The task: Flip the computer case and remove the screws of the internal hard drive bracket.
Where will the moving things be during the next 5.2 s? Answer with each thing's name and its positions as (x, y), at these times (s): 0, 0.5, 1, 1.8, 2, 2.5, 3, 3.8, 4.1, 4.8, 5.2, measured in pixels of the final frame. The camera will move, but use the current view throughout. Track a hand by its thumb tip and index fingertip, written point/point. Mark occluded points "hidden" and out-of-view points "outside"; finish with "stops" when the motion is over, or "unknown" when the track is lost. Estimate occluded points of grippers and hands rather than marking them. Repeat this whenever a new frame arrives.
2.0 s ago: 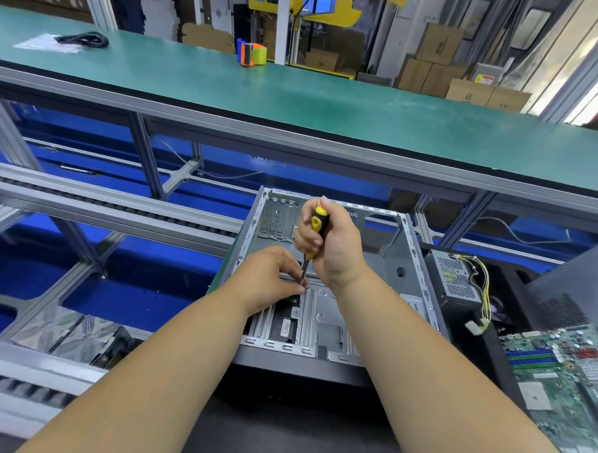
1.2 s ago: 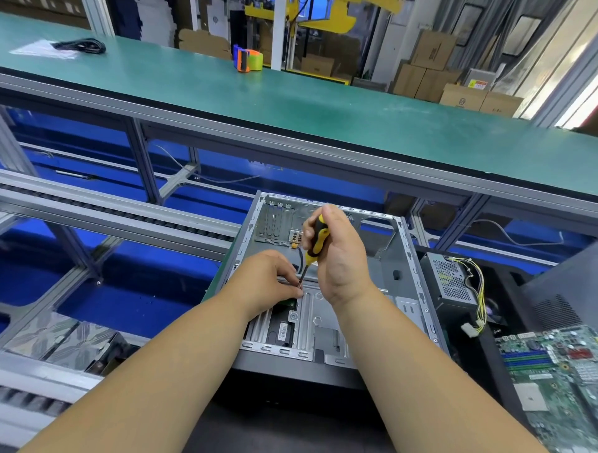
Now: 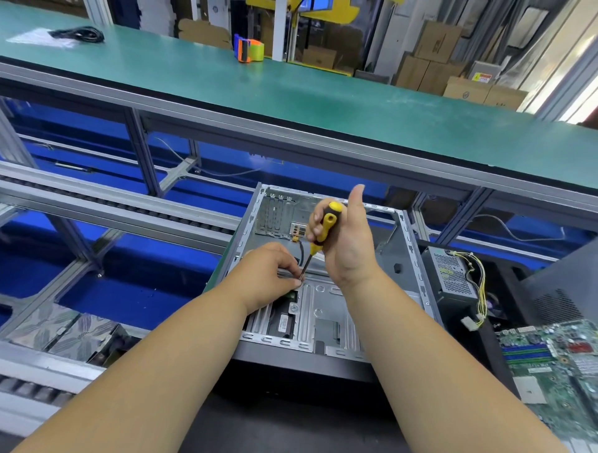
yellow and black screwdriver: (323, 233) (334, 234) (381, 239) (594, 348) outside (575, 429) (559, 415) (537, 358) (470, 324) (416, 304) (440, 295)
open computer case: (322, 283) (322, 283) (322, 283) (322, 283) (322, 283) (322, 283) (322, 283) (322, 283) (322, 283) (320, 300) (346, 295)
left hand: (303, 282)/(304, 281) (303, 277)/(303, 276) (313, 254)/(320, 254) (552, 355)/(564, 365) (579, 405)/outside (547, 449)/(556, 438) (521, 417)/(521, 412) (489, 357)/(506, 353) (353, 323)/(355, 306) (260, 314)/(227, 290) (294, 313)/(252, 284)
right hand: (348, 183)/(316, 222) (323, 216)/(334, 221) (396, 214)/(397, 232) (593, 358)/(584, 335) outside/(593, 387) (542, 434)/(552, 440) (537, 424)/(536, 416) (530, 368)/(532, 349) (467, 333)/(474, 317) (420, 316)/(420, 298) (442, 305)/(449, 284)

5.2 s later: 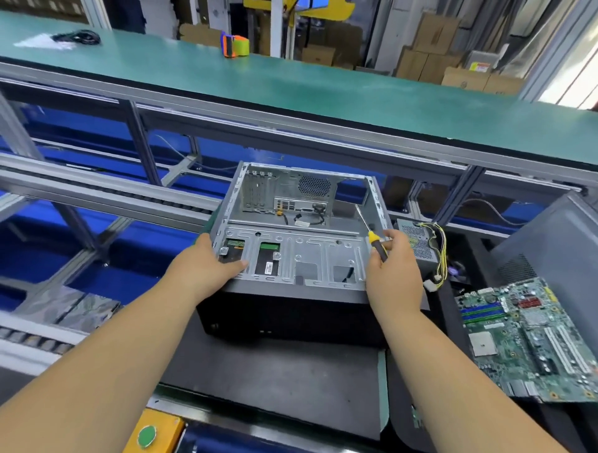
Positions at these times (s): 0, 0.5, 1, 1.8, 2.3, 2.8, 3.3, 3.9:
yellow and black screwdriver: (376, 242) (336, 224) (300, 214) (282, 206) (272, 209) (278, 205) (284, 186) (276, 200)
left hand: (245, 258)/(213, 238) (274, 254)/(265, 215) (271, 257)/(276, 249) (289, 221)/(298, 207) (281, 253)/(273, 249) stops
right hand: (377, 250)/(384, 232) (333, 220)/(340, 213) (296, 206)/(303, 205) (277, 180)/(270, 184) (273, 165)/(262, 182) (269, 172)/(273, 172) (293, 166)/(281, 181) (273, 173)/(269, 182)

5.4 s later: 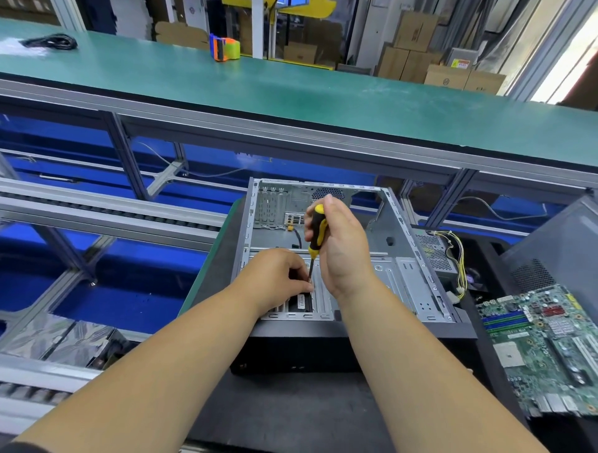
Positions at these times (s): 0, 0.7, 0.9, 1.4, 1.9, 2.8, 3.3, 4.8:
left hand: (315, 288)/(307, 283) (315, 285)/(312, 280) (315, 286)/(312, 280) (315, 287)/(309, 285) (315, 286)/(312, 281) (314, 287)/(310, 283) (315, 275)/(316, 272) (318, 274)/(322, 270)
right hand: (324, 199)/(308, 214) (321, 192)/(309, 212) (318, 200)/(314, 210) (320, 203)/(308, 217) (317, 198)/(307, 223) (319, 208)/(305, 221) (316, 199)/(309, 222) (319, 218)/(314, 234)

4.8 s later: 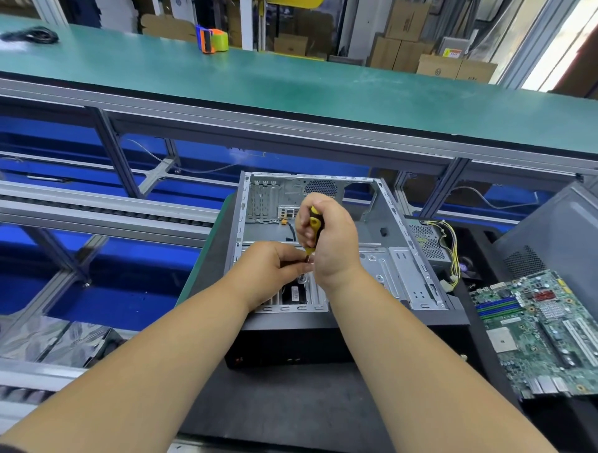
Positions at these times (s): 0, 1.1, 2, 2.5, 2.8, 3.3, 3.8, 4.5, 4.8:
yellow and black screwdriver: (315, 229) (317, 226) (307, 247) (314, 231) (308, 231) (306, 229) (316, 231) (311, 229) (317, 229)
left hand: (311, 265)/(315, 261) (311, 267)/(314, 265) (308, 272)/(305, 271) (310, 278)/(305, 273) stops
right hand: (310, 208)/(305, 224) (314, 205)/(309, 224) (303, 183)/(310, 221) (302, 188)/(304, 208) (303, 192)/(308, 207) (311, 189)/(293, 212) (319, 188)/(313, 207) (324, 184)/(302, 206) (323, 189)/(316, 208)

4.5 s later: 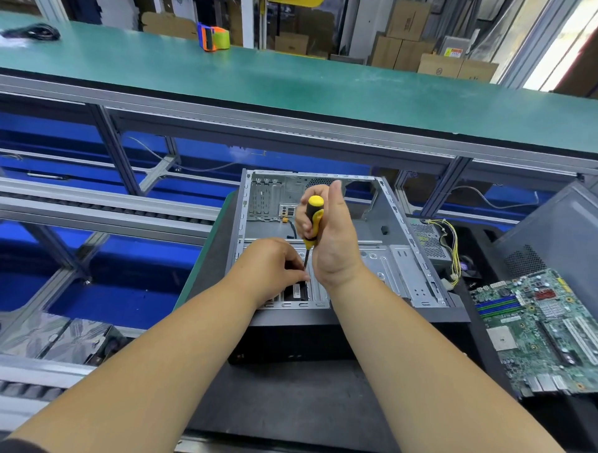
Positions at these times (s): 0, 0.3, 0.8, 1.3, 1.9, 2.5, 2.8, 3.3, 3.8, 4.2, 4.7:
right hand: (327, 181)/(304, 204) (325, 186)/(318, 205) (339, 182)/(314, 209) (314, 184)/(298, 204) (316, 190)/(313, 206) (329, 184)/(309, 207) (315, 181)/(300, 212) (321, 184)/(306, 202) (322, 184)/(308, 209) (320, 190)/(321, 204) (329, 189)/(309, 206)

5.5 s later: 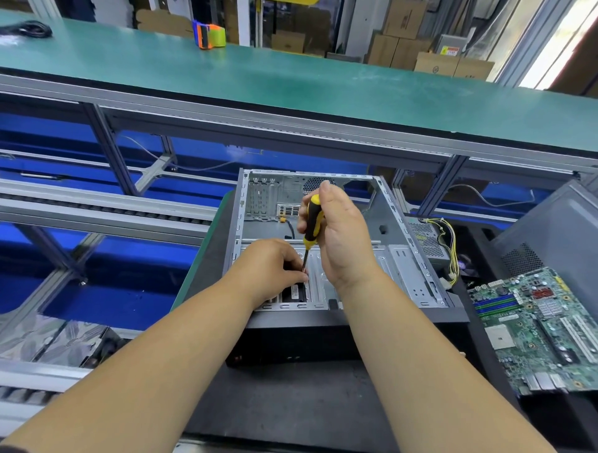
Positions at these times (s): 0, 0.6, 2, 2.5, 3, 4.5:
right hand: (321, 184)/(306, 204) (315, 190)/(305, 203) (307, 196)/(308, 209) (324, 186)/(302, 202) (312, 190)/(310, 218) (328, 184)/(317, 210)

